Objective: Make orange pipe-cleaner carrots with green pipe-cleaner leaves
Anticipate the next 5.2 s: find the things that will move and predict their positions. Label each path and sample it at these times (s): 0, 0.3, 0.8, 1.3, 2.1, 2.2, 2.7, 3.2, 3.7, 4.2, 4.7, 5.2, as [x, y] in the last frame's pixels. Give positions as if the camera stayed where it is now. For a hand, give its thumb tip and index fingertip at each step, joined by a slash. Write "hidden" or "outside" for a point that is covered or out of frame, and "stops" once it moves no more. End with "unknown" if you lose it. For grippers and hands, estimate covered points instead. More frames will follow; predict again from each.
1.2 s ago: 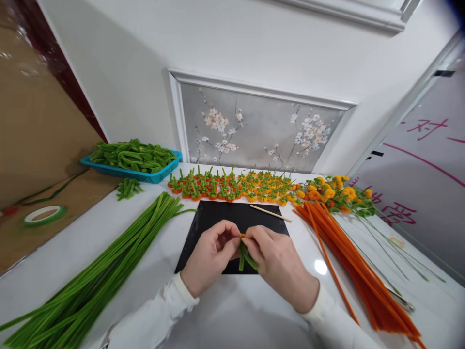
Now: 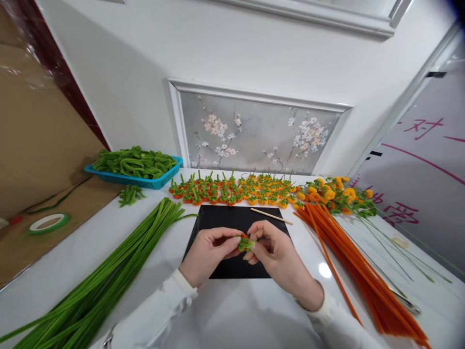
orange pipe-cleaner carrot with green leaves: [246, 241] [245, 245] [244, 249] [242, 250] [239, 248] [240, 245] [239, 254] [239, 245] [240, 243] [243, 240] [239, 238] [237, 246]
left hand: [243, 239]/[244, 236] [244, 241]/[247, 239] [246, 243]/[243, 244] [243, 240]/[241, 243] [240, 238]/[241, 240] [237, 237]/[241, 239] [241, 243]/[245, 248] [239, 237]/[241, 240] [241, 233]/[240, 238] [243, 234]/[245, 235] [238, 234]/[241, 227] [240, 238]/[243, 239]
right hand: [251, 243]/[250, 236] [247, 245]/[247, 240] [247, 250]/[246, 245] [246, 243]/[244, 242] [249, 243]/[246, 248] [246, 243]/[248, 256] [250, 247]/[248, 258] [249, 241]/[251, 251] [252, 242]/[248, 249] [246, 245]/[240, 236] [242, 246]/[248, 250] [246, 249]/[235, 247]

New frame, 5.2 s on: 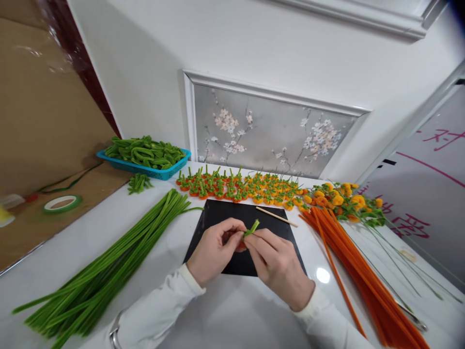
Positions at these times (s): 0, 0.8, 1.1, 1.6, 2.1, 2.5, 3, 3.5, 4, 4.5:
orange pipe-cleaner carrot with green leaves: [243, 241] [241, 236] [242, 239] [247, 240] [245, 237] [253, 233] [248, 233] [251, 241] [252, 240] [254, 238]
left hand: [247, 234]/[249, 235] [250, 245]/[250, 236] [247, 245]/[253, 240] [254, 251]/[252, 237] [253, 250]/[250, 230] [237, 217]/[245, 215] [249, 243]/[254, 225] [252, 244]/[255, 239] [249, 244]/[254, 245] [250, 247]/[251, 225]
right hand: [253, 245]/[241, 243] [271, 234]/[263, 224] [263, 241]/[252, 242] [265, 239]/[254, 242] [271, 236]/[262, 221] [261, 234]/[257, 247] [248, 242]/[247, 258] [263, 241]/[252, 240] [260, 245]/[255, 243] [261, 248]/[260, 229]

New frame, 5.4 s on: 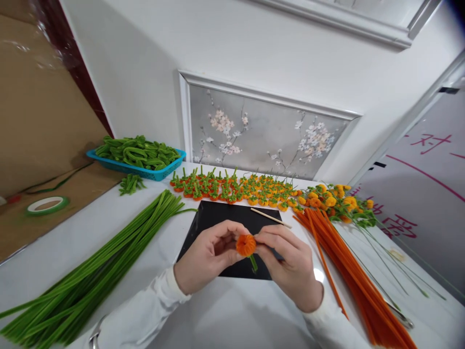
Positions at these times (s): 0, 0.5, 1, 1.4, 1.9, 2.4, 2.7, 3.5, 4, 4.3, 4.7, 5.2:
left hand: [248, 253]/[249, 240] [246, 257]/[252, 232] [244, 248]/[249, 235] [241, 240]/[245, 232] [244, 241]/[249, 237] [240, 244]/[250, 239] [239, 246]/[251, 237] [244, 243]/[249, 234] [234, 223]/[246, 232] [243, 241]/[246, 233] [240, 243]/[246, 242] [237, 243]/[248, 241]
right hand: [260, 243]/[253, 243] [252, 250]/[253, 235] [254, 248]/[249, 238] [251, 244]/[249, 242] [254, 245]/[248, 243] [252, 244]/[247, 243] [252, 244]/[247, 241] [253, 247]/[248, 239] [255, 238]/[250, 232] [249, 243]/[245, 238] [248, 247]/[244, 242] [247, 247]/[244, 244]

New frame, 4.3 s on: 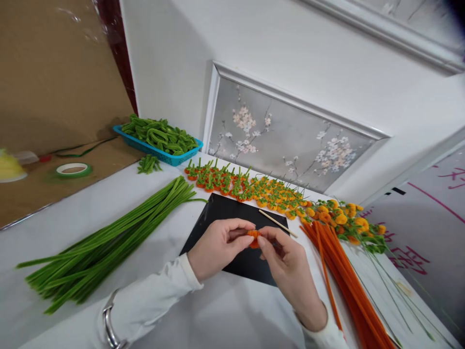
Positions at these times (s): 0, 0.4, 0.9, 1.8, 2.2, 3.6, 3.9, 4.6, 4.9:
left hand: [256, 238]/[259, 231] [251, 239]/[258, 239] [249, 239]/[260, 239] [253, 241]/[258, 225] [255, 233]/[258, 225] [262, 247]/[264, 232] [260, 241]/[264, 229] [262, 242]/[265, 225] [260, 245]/[268, 228]
right hand: [261, 241]/[256, 235] [259, 245]/[255, 240] [258, 245]/[255, 241] [262, 240]/[257, 233] [260, 243]/[257, 233] [266, 238]/[257, 234] [267, 237]/[268, 217] [264, 243]/[263, 219] [267, 246]/[261, 237]

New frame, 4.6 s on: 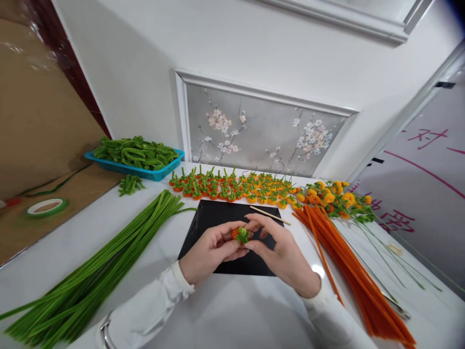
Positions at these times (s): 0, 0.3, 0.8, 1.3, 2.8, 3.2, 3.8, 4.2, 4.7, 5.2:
orange pipe-cleaner carrot with green leaves: [240, 235] [241, 239] [241, 238] [243, 245] [242, 237] [244, 238] [242, 245] [243, 239] stops
left hand: [247, 241]/[251, 224] [246, 244]/[253, 226] [234, 244]/[249, 223] [238, 246]/[255, 228] [245, 235]/[250, 224] [245, 237]/[251, 224] [248, 237]/[253, 232] [251, 247]/[256, 227] [245, 236]/[253, 228] [239, 225]/[248, 227]
right hand: [251, 241]/[246, 218] [254, 243]/[247, 237] [246, 238]/[245, 243] [247, 242]/[245, 248] [256, 238]/[245, 236] [258, 236]/[246, 232] [255, 243]/[240, 245] [256, 241]/[247, 236] [252, 241]/[250, 239] [261, 231]/[255, 219]

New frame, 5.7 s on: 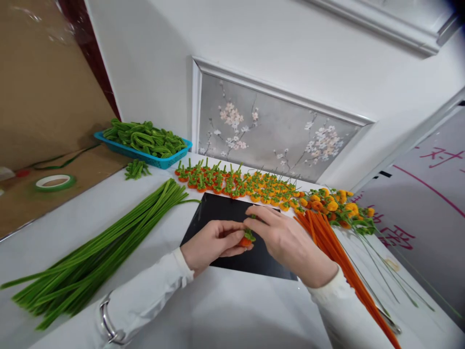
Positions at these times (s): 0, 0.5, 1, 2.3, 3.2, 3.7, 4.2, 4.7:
orange pipe-cleaner carrot with green leaves: [247, 238] [247, 216] [256, 213] [261, 212] [229, 192] hidden hidden hidden
left hand: [249, 232]/[253, 233] [241, 209]/[250, 211] [261, 213]/[258, 214] [261, 210]/[258, 200] [229, 230]/[233, 225] [214, 233]/[220, 231] [180, 207]/[180, 198] [175, 209]/[177, 201]
right hand: [261, 229]/[243, 229] [261, 220]/[249, 219] [261, 216]/[257, 217] [263, 218]/[259, 229] [229, 183]/[226, 187] [180, 175]/[185, 178] [180, 174]/[182, 176] [170, 176]/[174, 177]

